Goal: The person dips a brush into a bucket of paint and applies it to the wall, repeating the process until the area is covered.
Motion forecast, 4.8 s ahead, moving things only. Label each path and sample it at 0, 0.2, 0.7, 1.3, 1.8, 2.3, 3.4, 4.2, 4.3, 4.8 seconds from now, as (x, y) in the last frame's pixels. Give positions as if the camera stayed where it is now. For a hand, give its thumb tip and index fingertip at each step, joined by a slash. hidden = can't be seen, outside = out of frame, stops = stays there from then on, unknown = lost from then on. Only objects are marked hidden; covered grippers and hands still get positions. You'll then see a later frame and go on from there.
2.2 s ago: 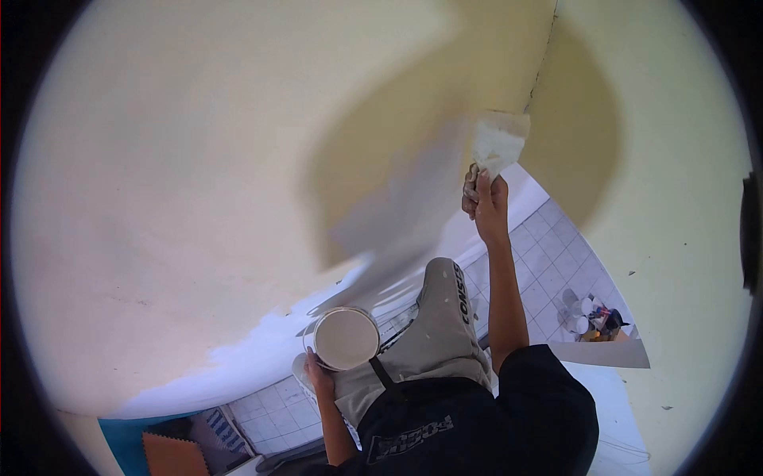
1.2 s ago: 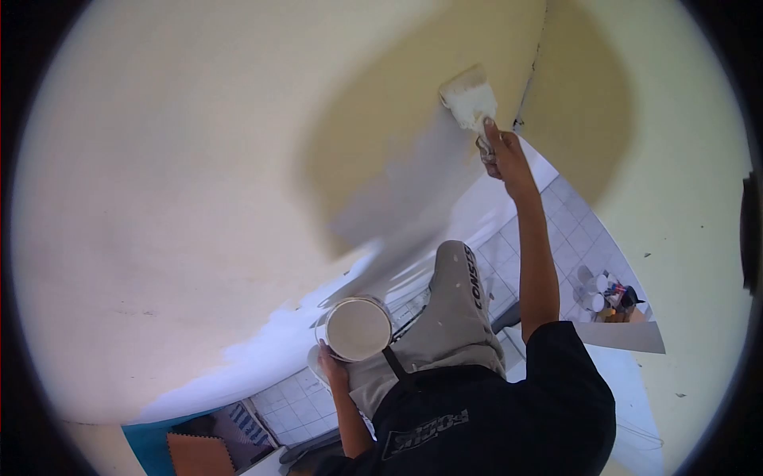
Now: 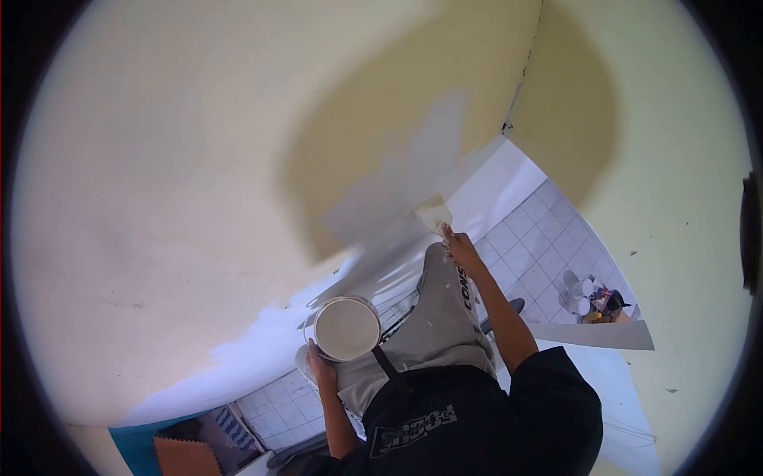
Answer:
wide paint brush: (436, 219) (448, 199) (433, 187) (468, 120) (465, 205) (509, 66) (500, 50) (409, 264) (390, 282) (351, 328)
right hand: (445, 223)/(449, 245) (459, 204)/(462, 230) (440, 196)/(438, 220) (483, 132)/(493, 163) (471, 207)/(477, 228) (522, 84)/(522, 122) (517, 81)/(520, 126) (426, 265)/(428, 286) (409, 286)/(420, 301) (363, 329)/(366, 320)

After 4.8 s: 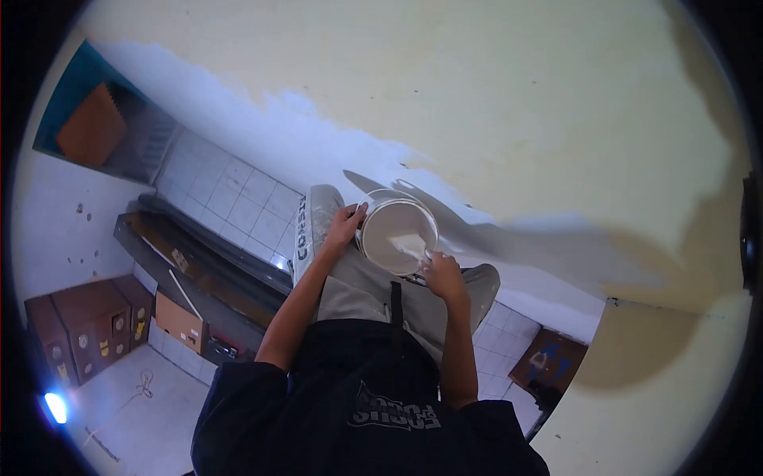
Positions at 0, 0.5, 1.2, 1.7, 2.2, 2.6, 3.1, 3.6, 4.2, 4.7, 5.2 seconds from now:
wide paint brush: (412, 248) (394, 241) (404, 228) (400, 222) (399, 221) (397, 233) (432, 256) (428, 243) (411, 247) (418, 249) (430, 245)
right hand: (423, 263)/(429, 259) (400, 247)/(404, 244) (406, 240)/(410, 238) (400, 234)/(405, 235) (398, 236)/(404, 238) (404, 244)/(409, 248) (457, 280)/(442, 289) (438, 275)/(429, 282) (423, 271)/(423, 276) (434, 277)/(430, 281) (442, 278)/(437, 281)

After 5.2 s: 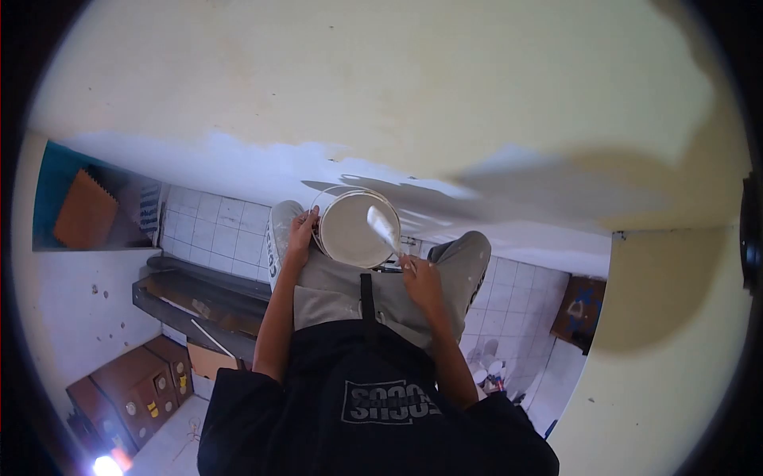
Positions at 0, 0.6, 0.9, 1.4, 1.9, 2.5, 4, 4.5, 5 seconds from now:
wide paint brush: (384, 230) (413, 232) (402, 232) (374, 236) (380, 240) (374, 237) (585, 273) (595, 275) (589, 262)
right hand: (404, 260)/(403, 264) (435, 260)/(420, 277) (428, 256)/(416, 272) (394, 259)/(392, 266) (396, 261)/(394, 273) (396, 259)/(390, 273) (569, 293)/(558, 277) (582, 289)/(574, 275) (576, 276)/(563, 266)

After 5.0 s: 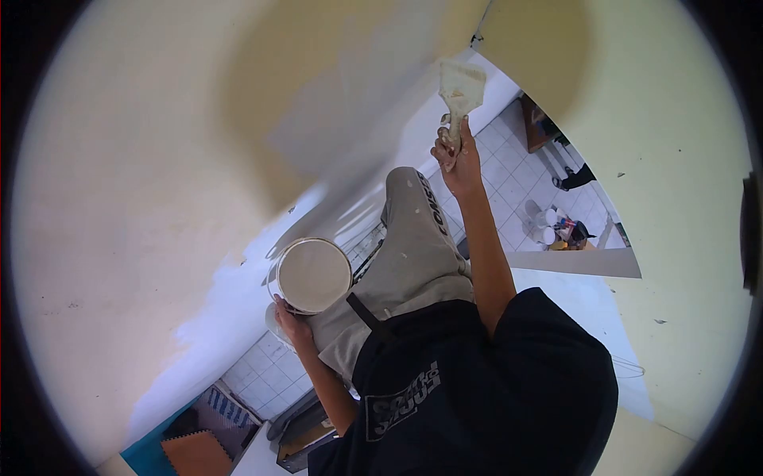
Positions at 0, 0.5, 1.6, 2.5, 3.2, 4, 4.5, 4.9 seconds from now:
wide paint brush: (460, 95) (466, 89) (456, 54) (437, 113) (438, 119) (451, 98) (439, 60) (473, 20)
right hand: (467, 117)/(446, 124) (474, 110)/(454, 121) (464, 78)/(470, 79) (445, 124)/(443, 135) (448, 123)/(450, 138) (461, 102)/(463, 121) (449, 72)/(440, 84) (493, 49)/(483, 67)

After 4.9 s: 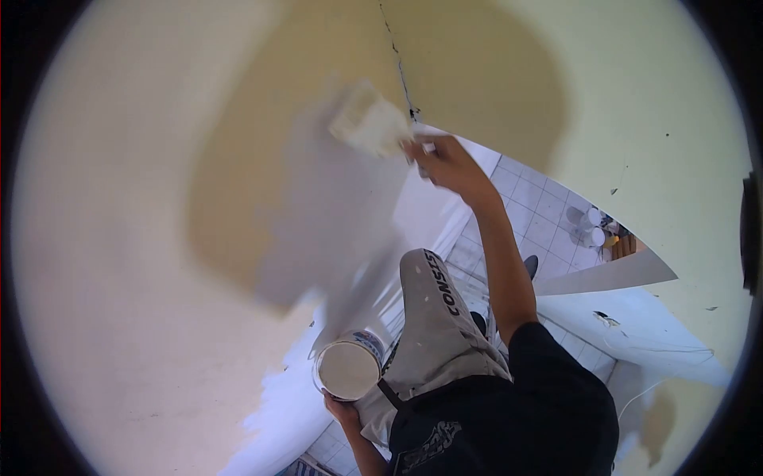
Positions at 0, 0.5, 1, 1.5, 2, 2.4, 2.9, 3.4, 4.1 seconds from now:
wide paint brush: (374, 125) (408, 188) (409, 146) (390, 95) (435, 164) (392, 86) (386, 54) (360, 316) (352, 335)
small white paint bucket: (351, 368) (350, 368) (349, 368) (350, 368) (350, 366) (347, 367) (355, 358) (354, 358) (368, 346)
left hand: (322, 391)/(333, 380) (322, 391)/(333, 382) (323, 391)/(335, 382) (325, 391)/(332, 380) (324, 390)/(335, 380) (320, 391)/(332, 384) (332, 382)/(343, 383) (359, 366)/(363, 374) (247, 461)/(234, 446)
right hand: (402, 149)/(409, 165) (421, 193)/(425, 209) (421, 156)/(431, 173) (411, 108)/(420, 128) (439, 165)/(456, 169) (402, 92)/(426, 96) (407, 63)/(433, 87) (365, 336)/(374, 342) (353, 354)/(362, 364)

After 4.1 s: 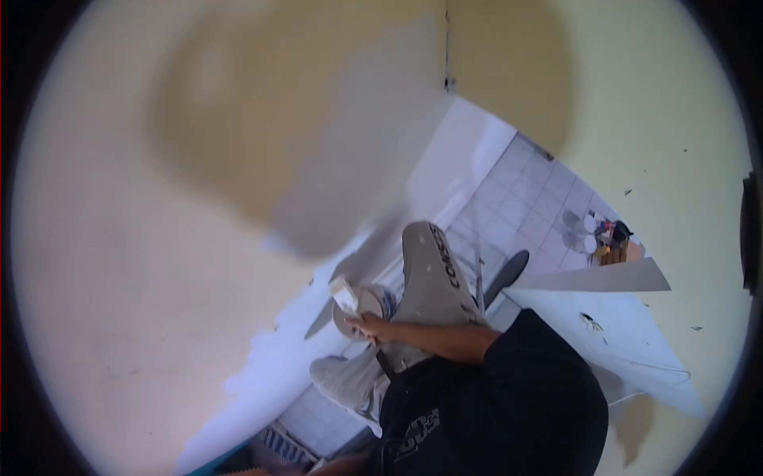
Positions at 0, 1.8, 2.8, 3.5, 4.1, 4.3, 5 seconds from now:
wide paint brush: (347, 300) (354, 297) (347, 295) (364, 308) (336, 320) (346, 320) (344, 325)
small white paint bucket: (362, 313) (364, 318) (347, 326) (337, 335) (326, 342) stops
left hand: (239, 429)/(226, 410) outside (364, 329)/(354, 325) (333, 330)/(336, 325) (321, 342)/(330, 337) (311, 350)/(331, 336) (310, 357)/(330, 336)
right hand: (346, 320)/(353, 331) (349, 315)/(352, 321) (354, 315)/(357, 316) (373, 309)/(378, 300) (346, 321)/(345, 311) stops

